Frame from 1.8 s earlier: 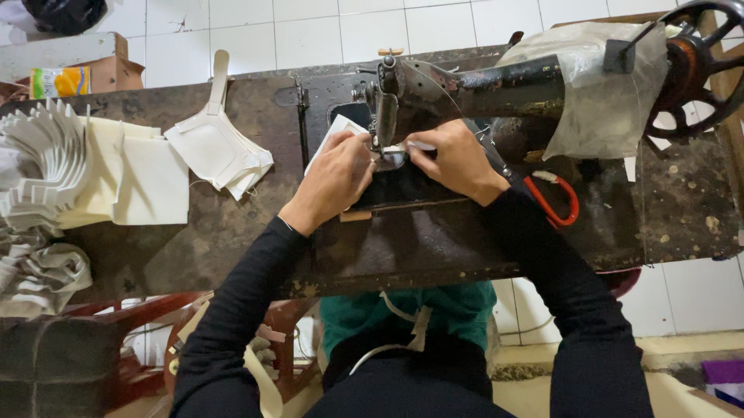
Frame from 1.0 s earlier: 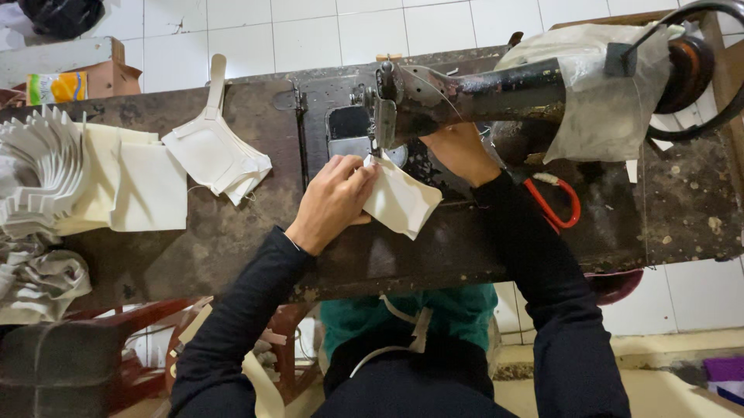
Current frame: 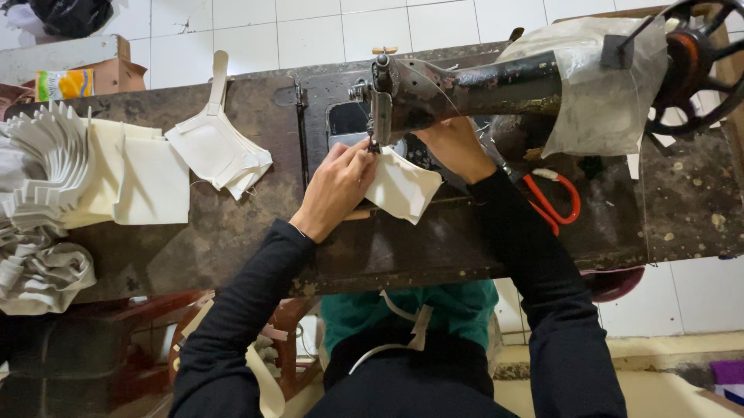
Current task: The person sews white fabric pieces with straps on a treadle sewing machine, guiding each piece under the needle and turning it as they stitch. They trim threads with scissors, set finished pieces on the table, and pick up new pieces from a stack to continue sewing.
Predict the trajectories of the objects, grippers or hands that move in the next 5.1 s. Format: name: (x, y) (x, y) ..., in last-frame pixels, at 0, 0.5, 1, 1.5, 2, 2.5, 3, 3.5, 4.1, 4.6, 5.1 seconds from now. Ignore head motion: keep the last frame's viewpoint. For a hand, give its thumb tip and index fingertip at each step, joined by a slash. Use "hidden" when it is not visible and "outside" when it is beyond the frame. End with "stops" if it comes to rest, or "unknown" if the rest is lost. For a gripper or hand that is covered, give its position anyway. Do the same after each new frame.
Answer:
white fabric piece with strap: (400, 186) (402, 161) (403, 157) (402, 156) (402, 156) (402, 155) (346, 117) (348, 105) (346, 87) (347, 73) (336, 75)
left hand: (371, 169)/(367, 162) (388, 181)/(377, 175) (364, 154)/(361, 148) (362, 151)/(359, 147) (361, 149)/(357, 145) (362, 147)/(356, 145) (377, 175)/(365, 140) (375, 178)/(366, 136) (375, 174)/(369, 136) (374, 163)/(370, 134) (372, 157)/(370, 138)
right hand: (407, 122)/(406, 114) (402, 116)/(403, 97) (412, 121)/(410, 112) (414, 126)/(409, 128) (405, 122)/(401, 106) (406, 120)/(403, 107) (410, 141)/(413, 137) (404, 179)/(389, 161) (405, 176)/(390, 161) (415, 125)/(417, 120) (409, 127)/(405, 115)

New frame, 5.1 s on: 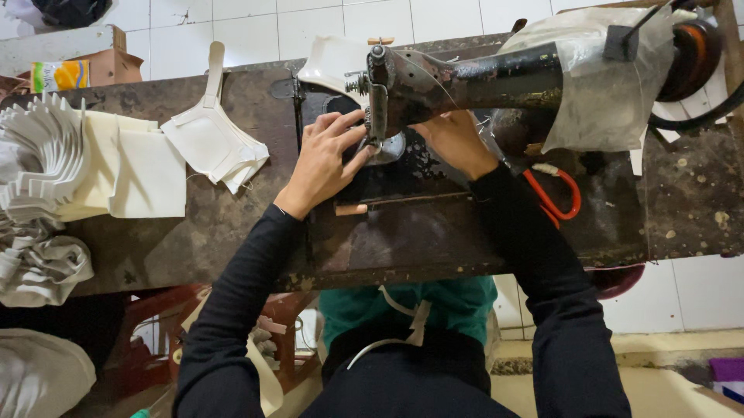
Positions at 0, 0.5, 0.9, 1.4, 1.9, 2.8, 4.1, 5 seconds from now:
white fabric piece with strap: (334, 67) (325, 73) (280, 136) (285, 170) (304, 194) (383, 233) (378, 234) (399, 231)
pile of white strapped pieces: (215, 142) (215, 142) (215, 142) (215, 142) (215, 142) (329, 264) (244, 175) (235, 176)
left hand: (370, 151)/(368, 131) (369, 153)/(365, 129) (365, 165)/(358, 138) (366, 174)/(361, 148) (369, 184)/(371, 157) (328, 220)/(294, 191) (256, 141)/(206, 106) (389, 199)/(375, 165)
right hand: (408, 121)/(404, 109) (410, 121)/(404, 119) (413, 113)/(404, 110) (410, 117)/(404, 111) (404, 115)/(401, 102) (391, 186)/(392, 169) (375, 175)/(371, 163) (404, 169)/(389, 155)

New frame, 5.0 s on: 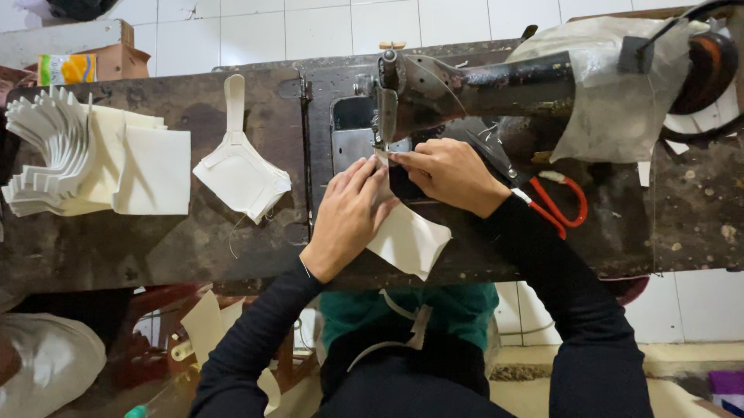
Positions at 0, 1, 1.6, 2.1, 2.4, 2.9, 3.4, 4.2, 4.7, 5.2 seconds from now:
white fabric piece with strap: (403, 235) (403, 201) (401, 193) (399, 186) (397, 183) (402, 181) (402, 179) (346, 204) (321, 165) (323, 159)
black sewing machine handwheel: (709, 67) (709, 67) (709, 67) (709, 67) (709, 67) (709, 67) (709, 67) (726, 62) (720, 68) (720, 68)
left hand: (394, 202)/(381, 168) (383, 172)/(367, 139) (379, 161)/(365, 136) (375, 162)/(356, 157) (374, 160)/(353, 161) (372, 158)/(353, 159) (371, 158)/(354, 163) (310, 187)/(303, 195) (387, 187)/(377, 161) (381, 191)/(374, 177)
right hand: (410, 172)/(396, 158) (412, 162)/(404, 153) (414, 156)/(407, 147) (413, 155)/(408, 142) (413, 153)/(409, 141) (412, 135)/(420, 134) (451, 48)/(414, 33) (743, 64)/outside outside (404, 157)/(400, 151)

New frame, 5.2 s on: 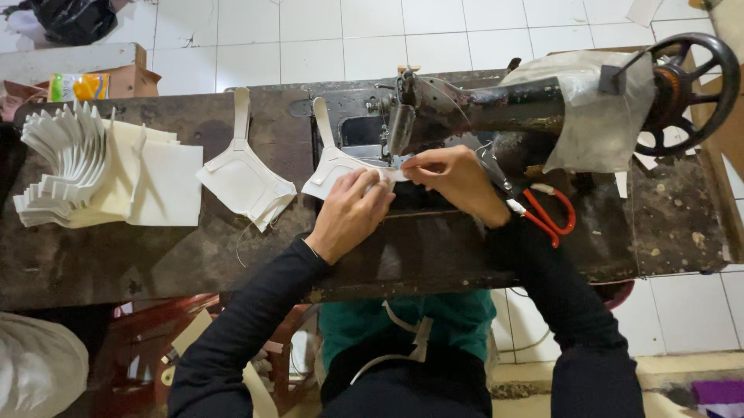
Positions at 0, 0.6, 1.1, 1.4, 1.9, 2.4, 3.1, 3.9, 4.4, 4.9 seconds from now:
white fabric piece with strap: (337, 172) (338, 172) (338, 157) (339, 156) (353, 134) (355, 129) (358, 122) (339, 180) (382, 195) (387, 197)
left hand: (391, 201)/(385, 188) (389, 200)/(387, 183) (384, 193)/(396, 165) (383, 193)/(396, 165) (374, 185)/(384, 172) (377, 179)/(382, 168) (372, 175)/(380, 164) (409, 190)/(395, 168) (380, 167)/(374, 158) (350, 186)/(346, 169)
right hand: (412, 170)/(407, 164) (401, 166)/(407, 168) (706, 45)/(700, 49) (710, 103)/(739, 84) (417, 136)/(418, 114) (441, 106)/(418, 80) (431, 149)/(430, 142) (425, 143)/(422, 121) (421, 141)/(418, 116) (423, 142)/(420, 127)

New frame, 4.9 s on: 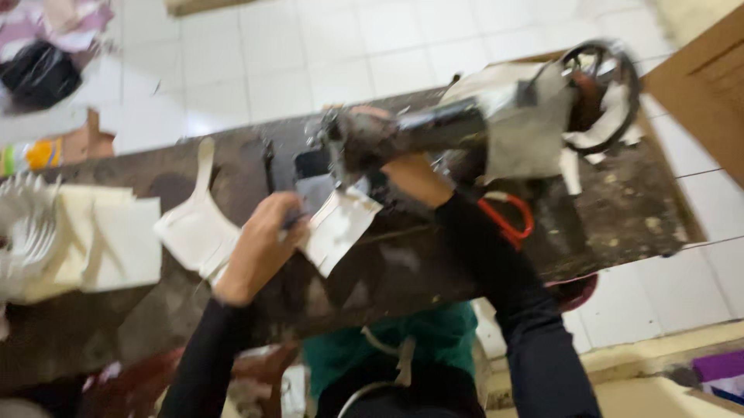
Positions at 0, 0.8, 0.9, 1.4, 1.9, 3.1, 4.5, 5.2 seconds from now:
white fabric piece with strap: (339, 228) (336, 227) (337, 227) (343, 225) (345, 227) (373, 181) (315, 205) (334, 207)
left hand: (300, 222)/(294, 206) (288, 199)/(296, 189) (300, 189)/(301, 168) (325, 203)/(324, 152) (332, 208)/(325, 152) (325, 191)/(334, 165) (346, 226)/(335, 202) (360, 215)/(333, 191)
right hand: (374, 167)/(369, 152) (338, 261)/(325, 245) (342, 265)/(336, 248) (372, 165)/(371, 159) (365, 165)/(358, 156) (376, 163)/(371, 151) (372, 168)/(373, 171) (369, 168)/(364, 162)

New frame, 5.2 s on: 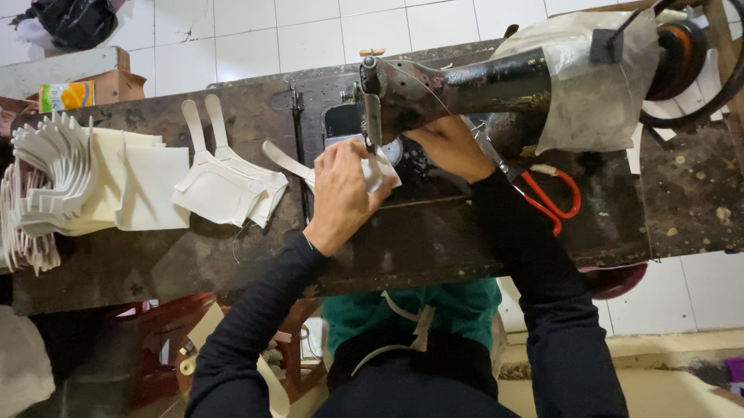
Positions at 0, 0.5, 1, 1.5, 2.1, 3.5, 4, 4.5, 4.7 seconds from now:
white fabric piece with strap: (366, 170) (330, 139) (321, 128) stops
pile of white strapped pieces: (230, 187) (230, 187) (230, 187) (230, 187) (230, 187) (238, 169) (225, 170) stops
cream fabric panel: hidden hidden hidden hidden hidden (393, 198) (394, 208) (400, 225) (400, 216)
black sewing machine handwheel: (688, 60) (688, 60) (697, 55) hidden hidden (666, 123) stops
left hand: (393, 180)/(366, 152) (370, 174)/(358, 140) (366, 161)/(357, 118) (328, 191)/(307, 163) (139, 173)/(111, 169) (193, 175)/(166, 164) (337, 230)/(330, 213) (379, 241)/(379, 224) (390, 246)/(389, 230)
right hand: (405, 130)/(400, 123) (407, 133)/(407, 136) (684, 47)/(715, 10) unknown

